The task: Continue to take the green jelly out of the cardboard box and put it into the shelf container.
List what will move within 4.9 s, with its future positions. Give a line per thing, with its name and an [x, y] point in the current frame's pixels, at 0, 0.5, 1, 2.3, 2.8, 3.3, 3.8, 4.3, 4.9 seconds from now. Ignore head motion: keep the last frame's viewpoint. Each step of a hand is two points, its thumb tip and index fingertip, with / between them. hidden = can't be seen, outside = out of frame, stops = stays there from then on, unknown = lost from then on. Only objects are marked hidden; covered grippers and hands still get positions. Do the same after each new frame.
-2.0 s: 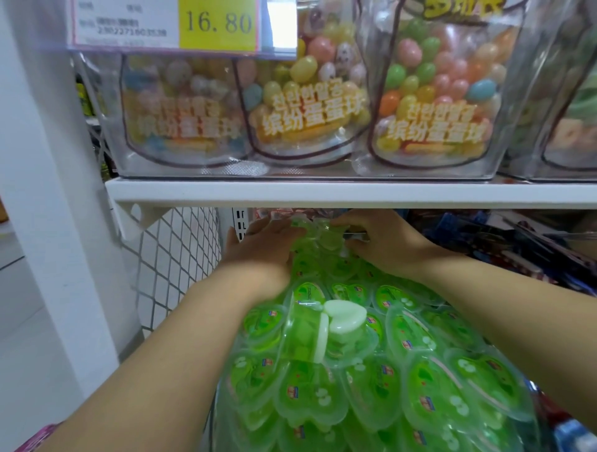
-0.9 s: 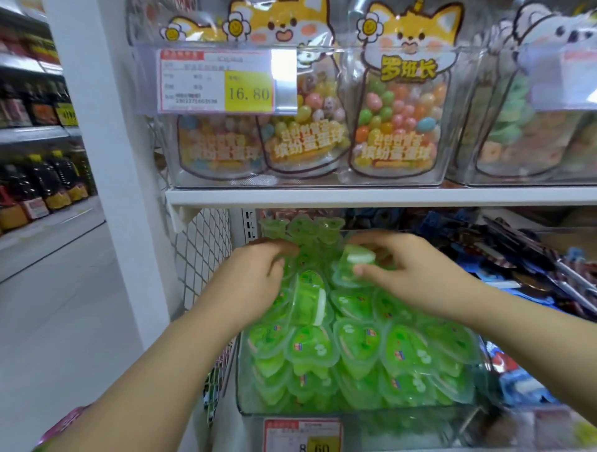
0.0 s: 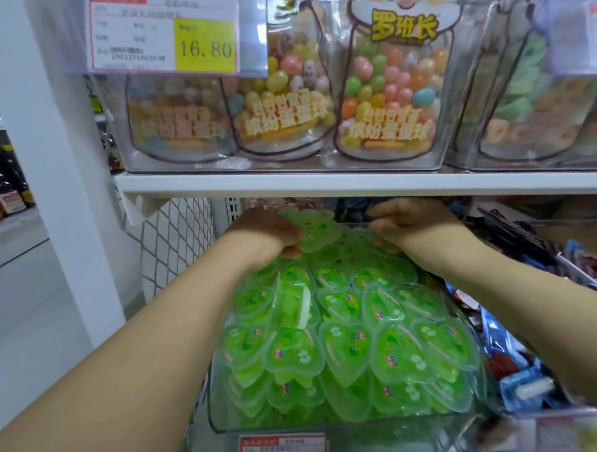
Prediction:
green jelly cup: [313, 230] [344, 219] [353, 220] [353, 224] [353, 224] [353, 224] hidden hidden hidden
green jelly cup: [292, 304] [292, 304] [292, 304] [292, 304] [290, 295] [318, 270] [398, 248] [423, 211] [379, 218]
left hand: [306, 229]/[305, 239] [342, 235]/[342, 238] [317, 239]/[329, 232] [278, 256]/[287, 248] [272, 302]/[279, 273] [312, 275]/[305, 239] [375, 249]/[373, 236] [340, 230]/[358, 213] [342, 222]/[362, 203]
right hand: [375, 225]/[363, 213] [341, 223]/[355, 211] [334, 230]/[348, 210] [357, 244]/[353, 219] [255, 318]/[265, 252] [314, 290]/[312, 247] [386, 279]/[386, 206] [414, 225]/[421, 209] [378, 222]/[384, 230]

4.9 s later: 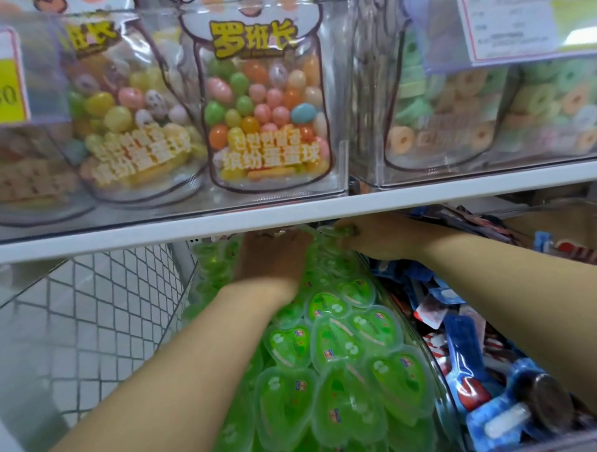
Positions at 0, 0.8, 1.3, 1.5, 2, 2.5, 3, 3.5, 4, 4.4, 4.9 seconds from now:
left hand: [294, 245]/[315, 220] [291, 241]/[303, 220] [291, 232]/[296, 222] [289, 231]/[294, 222] [293, 237]/[299, 228] [288, 260]/[296, 239] outside outside outside outside outside
right hand: [333, 238]/[342, 246] [331, 239]/[335, 252] [335, 242]/[336, 254] [335, 242]/[334, 252] [326, 245]/[325, 242] [338, 258]/[337, 241] outside outside outside outside outside

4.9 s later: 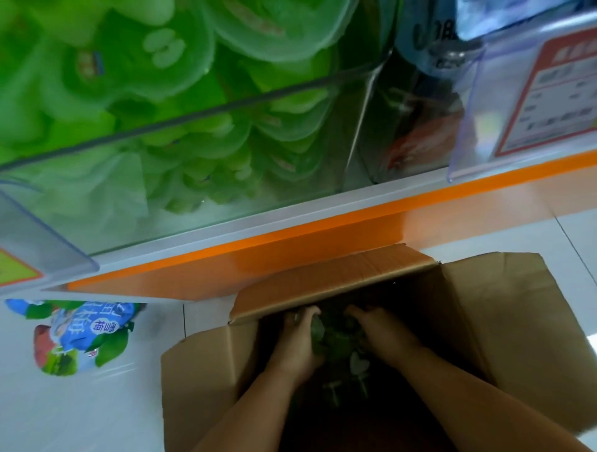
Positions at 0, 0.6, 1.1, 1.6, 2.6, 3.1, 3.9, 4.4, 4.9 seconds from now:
green jelly cup: [318, 329] [325, 350] hidden hidden hidden hidden hidden hidden hidden
left hand: [323, 353]/[323, 307] [355, 402]/[350, 325] unknown
right hand: [359, 333]/[339, 304] [389, 366]/[368, 327] unknown

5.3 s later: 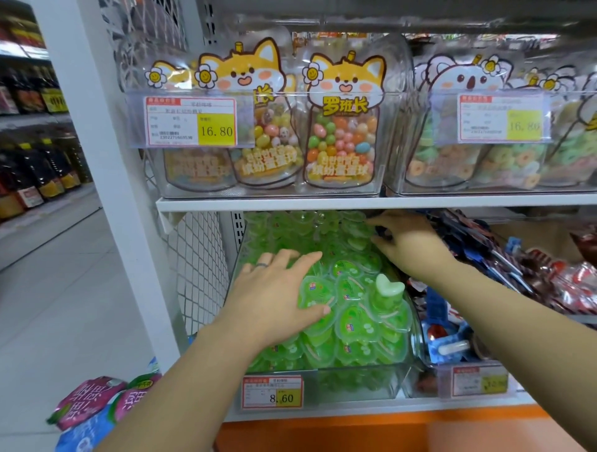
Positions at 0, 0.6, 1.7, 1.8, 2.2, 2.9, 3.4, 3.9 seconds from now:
green jelly cup: [387, 294] [386, 263] [371, 249] [371, 247] [368, 246] [368, 246] hidden hidden
green jelly cup: [316, 292] [316, 292] [316, 292] [316, 292] [315, 292] [315, 292] [361, 248] [344, 239]
left hand: [333, 298]/[323, 237] [333, 299]/[323, 240] [333, 299]/[321, 235] [334, 299]/[318, 233] [324, 312]/[299, 233] [297, 312]/[296, 256] [328, 278]/[327, 234] [335, 233]/[330, 237]
right hand: [373, 237]/[366, 222] [384, 273]/[393, 250] [361, 263]/[375, 238] [359, 262]/[378, 235] [324, 305]/[316, 264] [299, 312]/[310, 270] [362, 272]/[352, 231] [346, 265]/[342, 224]

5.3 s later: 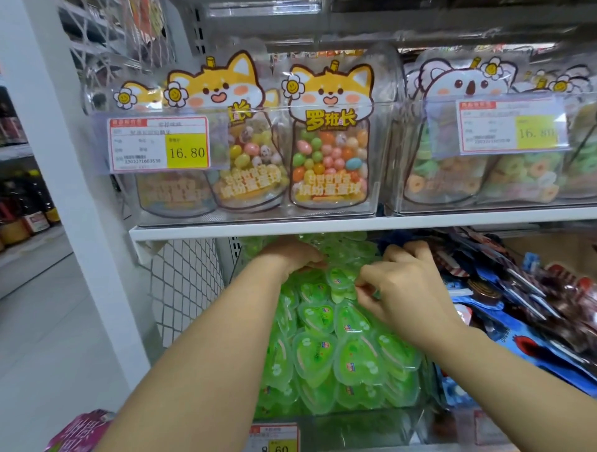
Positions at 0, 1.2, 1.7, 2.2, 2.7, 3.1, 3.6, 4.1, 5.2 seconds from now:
green jelly cup: hidden hidden [282, 366] [282, 366] [282, 366] [300, 366] [305, 333] [299, 266] [312, 254]
left hand: [325, 258]/[318, 266] [316, 255]/[308, 257] [279, 283]/[266, 292] [272, 291]/[271, 272] [301, 304]/[284, 311] [327, 332]/[295, 302] [281, 283]/[280, 293] [291, 252]/[289, 263] [292, 254]/[292, 259]
right hand: [366, 286]/[373, 292] [356, 291]/[364, 288] [357, 324]/[361, 321] [326, 318]/[322, 291] [309, 324]/[298, 289] [314, 320]/[305, 282] [313, 295]/[317, 287] [361, 287]/[358, 269] [354, 281]/[351, 266]

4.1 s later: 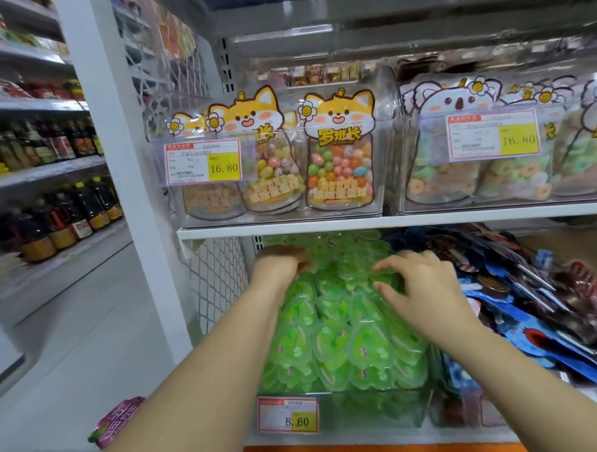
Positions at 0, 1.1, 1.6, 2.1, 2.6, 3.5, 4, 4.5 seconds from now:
green jelly cup: [314, 255] [326, 248] hidden hidden hidden hidden hidden hidden
left hand: [309, 249]/[307, 258] [311, 251]/[311, 256] [370, 430]/[374, 438] outside outside outside outside outside
right hand: [372, 279]/[369, 263] [366, 274]/[363, 261] [411, 435]/[402, 419] outside outside outside outside outside

